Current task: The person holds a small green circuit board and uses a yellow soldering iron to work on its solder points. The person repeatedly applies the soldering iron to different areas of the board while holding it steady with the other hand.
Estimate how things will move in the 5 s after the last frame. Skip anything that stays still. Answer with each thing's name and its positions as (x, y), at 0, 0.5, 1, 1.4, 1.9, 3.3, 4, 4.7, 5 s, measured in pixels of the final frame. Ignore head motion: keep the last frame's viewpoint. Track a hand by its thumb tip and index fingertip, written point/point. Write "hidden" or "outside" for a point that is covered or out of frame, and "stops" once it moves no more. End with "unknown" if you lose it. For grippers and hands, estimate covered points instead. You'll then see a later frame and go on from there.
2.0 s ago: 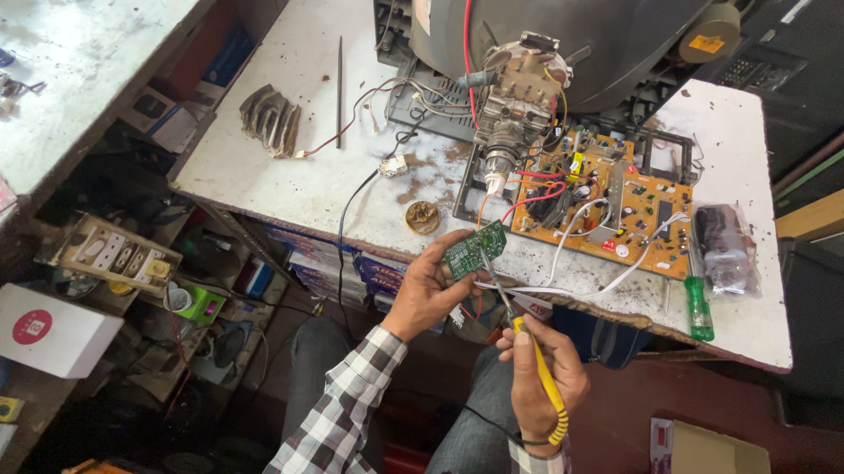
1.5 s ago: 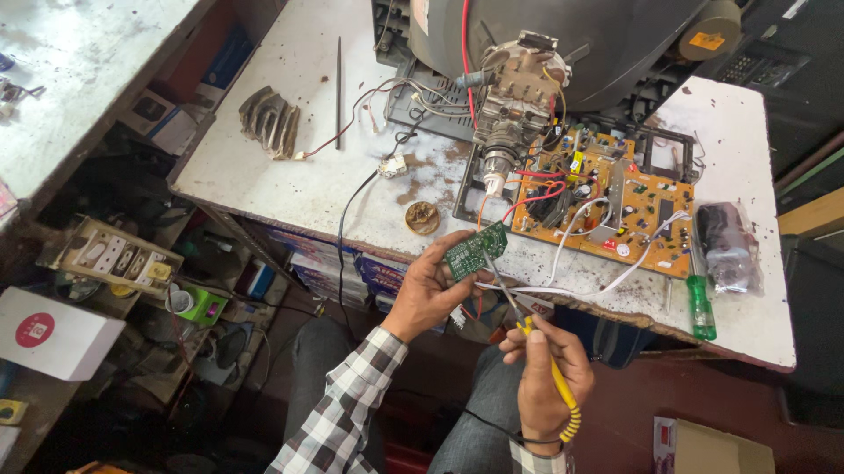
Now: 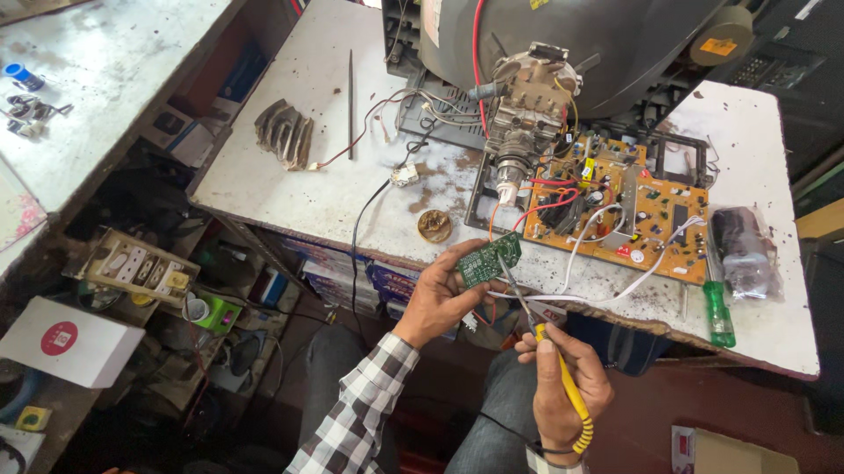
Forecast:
yellow soldering iron: (547, 344) (552, 343) (624, 376) (624, 383) (537, 345) (542, 340) (614, 371) (595, 365) (558, 347)
right hand: (549, 343)/(549, 327) (557, 341)/(552, 326) (656, 380)/(634, 377) (643, 390)/(632, 383) (532, 344)/(537, 329) (539, 340)/(545, 325) (638, 368)/(618, 360) (607, 365)/(598, 352) (555, 346)/(559, 331)

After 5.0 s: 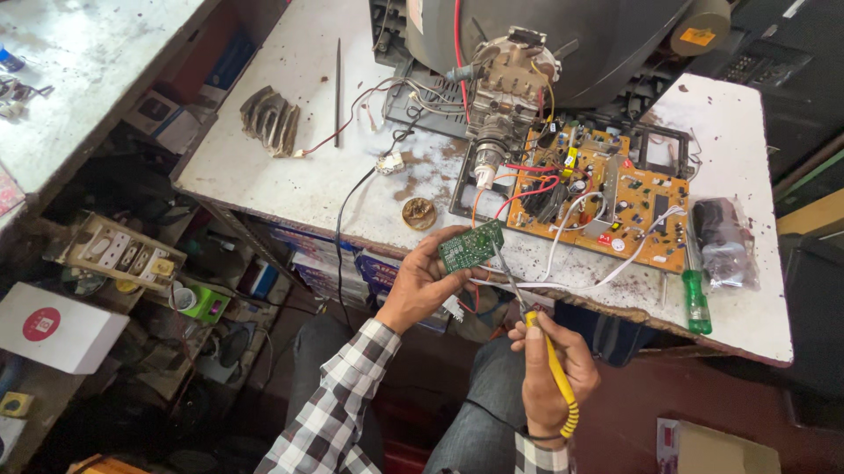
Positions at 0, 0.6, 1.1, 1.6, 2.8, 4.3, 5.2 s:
yellow soldering iron: (539, 333) (527, 326) (527, 329) (531, 329) (487, 253) (538, 325) (533, 323)
right hand: (536, 331)/(540, 317) (522, 326)/(528, 311) (522, 328)/(531, 312) (527, 329)/(533, 316) (479, 248)/(481, 241) (552, 318)/(542, 312) (544, 317)/(534, 309)

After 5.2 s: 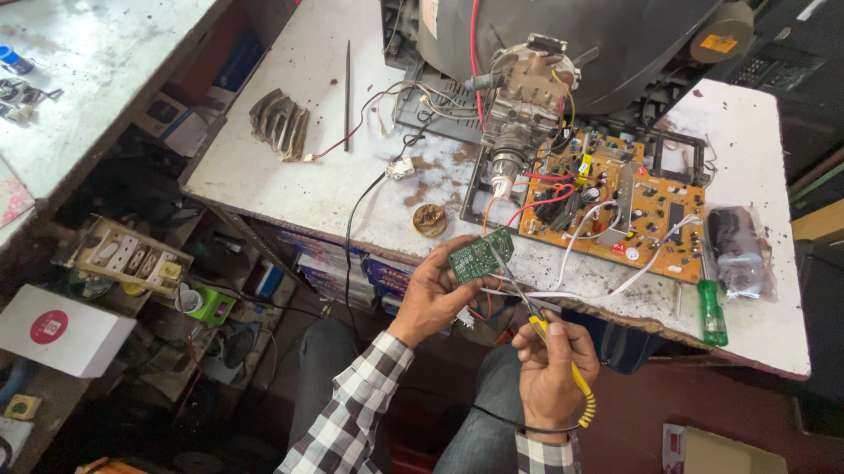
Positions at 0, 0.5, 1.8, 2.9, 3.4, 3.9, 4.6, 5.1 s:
yellow soldering iron: (546, 333) (550, 337) (542, 347) (662, 406) (591, 353) (500, 247) (560, 361) (548, 350)
right hand: (558, 327)/(547, 319) (562, 332)/(554, 323) (542, 345)/(542, 330) (683, 410)/(657, 401) (611, 354)/(596, 339) (490, 235)/(489, 236) (565, 358)/(564, 343) (550, 349)/(549, 335)

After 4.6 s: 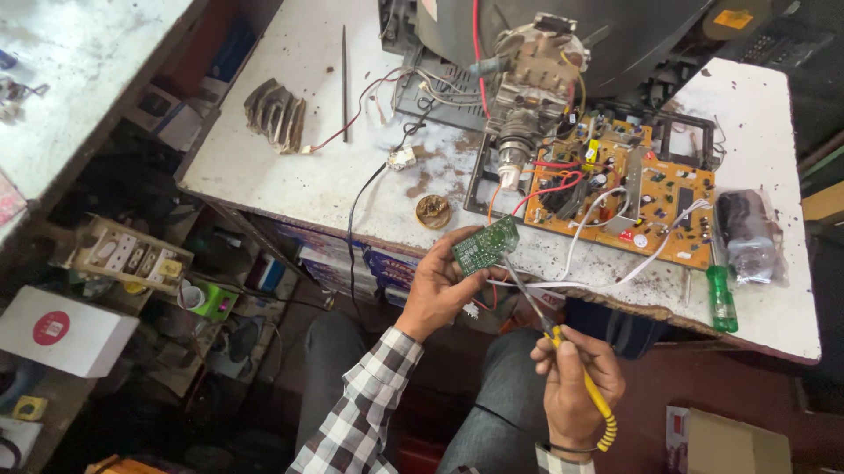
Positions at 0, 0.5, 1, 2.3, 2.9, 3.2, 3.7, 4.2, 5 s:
small green circuit board: (485, 246) (483, 247) (484, 246) (487, 247) (482, 244) (483, 245) (484, 244) (502, 254) (491, 249)
yellow soldering iron: (564, 349) (552, 339) (551, 334) hidden (551, 336) (550, 334) (555, 333) (583, 342) (629, 357)
right hand: (569, 346)/(568, 331) (554, 337)/(552, 323) (553, 335)/(552, 321) unknown

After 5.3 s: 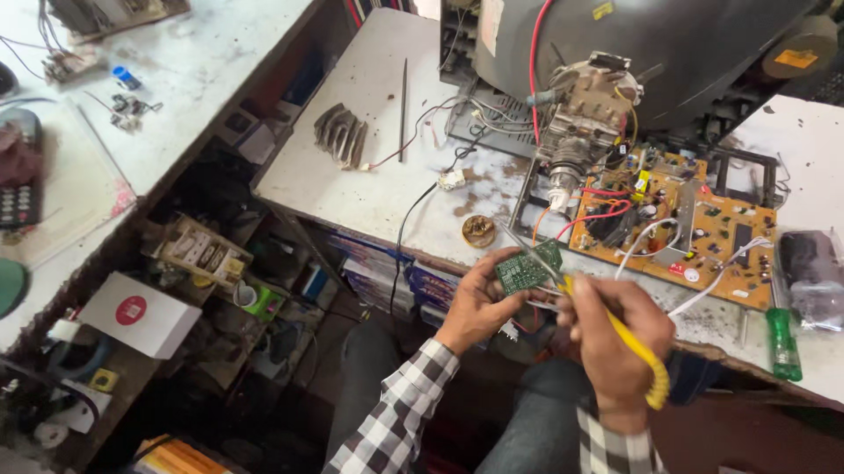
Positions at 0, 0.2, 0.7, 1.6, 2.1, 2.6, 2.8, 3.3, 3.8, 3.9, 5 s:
yellow soldering iron: (587, 296) (558, 263) (598, 296) (588, 370) (588, 368) (586, 369) (640, 398) (714, 429) (587, 372) stops
right hand: (583, 289)/(579, 289) (545, 244)/(544, 251) (595, 276)/(586, 279) (587, 367)/(588, 354) (588, 366)/(588, 353) (590, 368)/(588, 355) (657, 399)/(641, 387) (745, 439)/(712, 424) (586, 370)/(588, 355) stops

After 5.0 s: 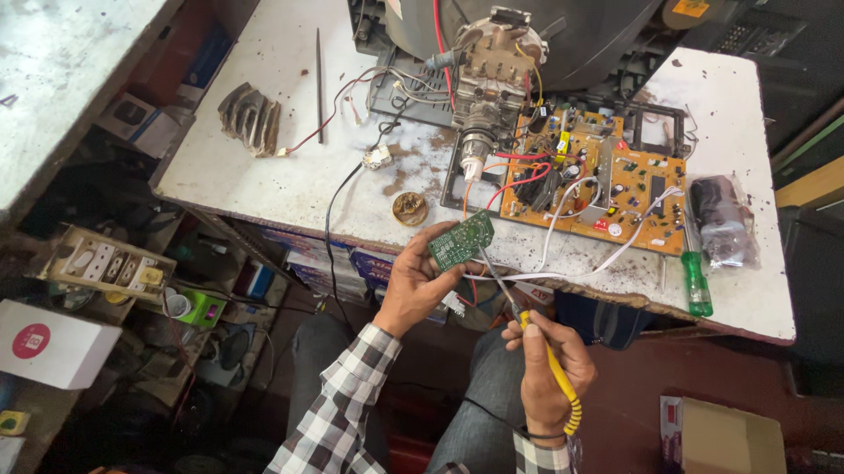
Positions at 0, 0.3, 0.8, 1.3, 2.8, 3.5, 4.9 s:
yellow soldering iron: (533, 332) (535, 329) (597, 353) (637, 365) (544, 333) (544, 337) (573, 343)
right hand: (533, 329)/(532, 316) (540, 326)/(535, 313) (617, 351)/(601, 345) (659, 367)/(639, 359) (554, 333)/(550, 321) (549, 338)/(549, 324) (586, 346)/(576, 334)

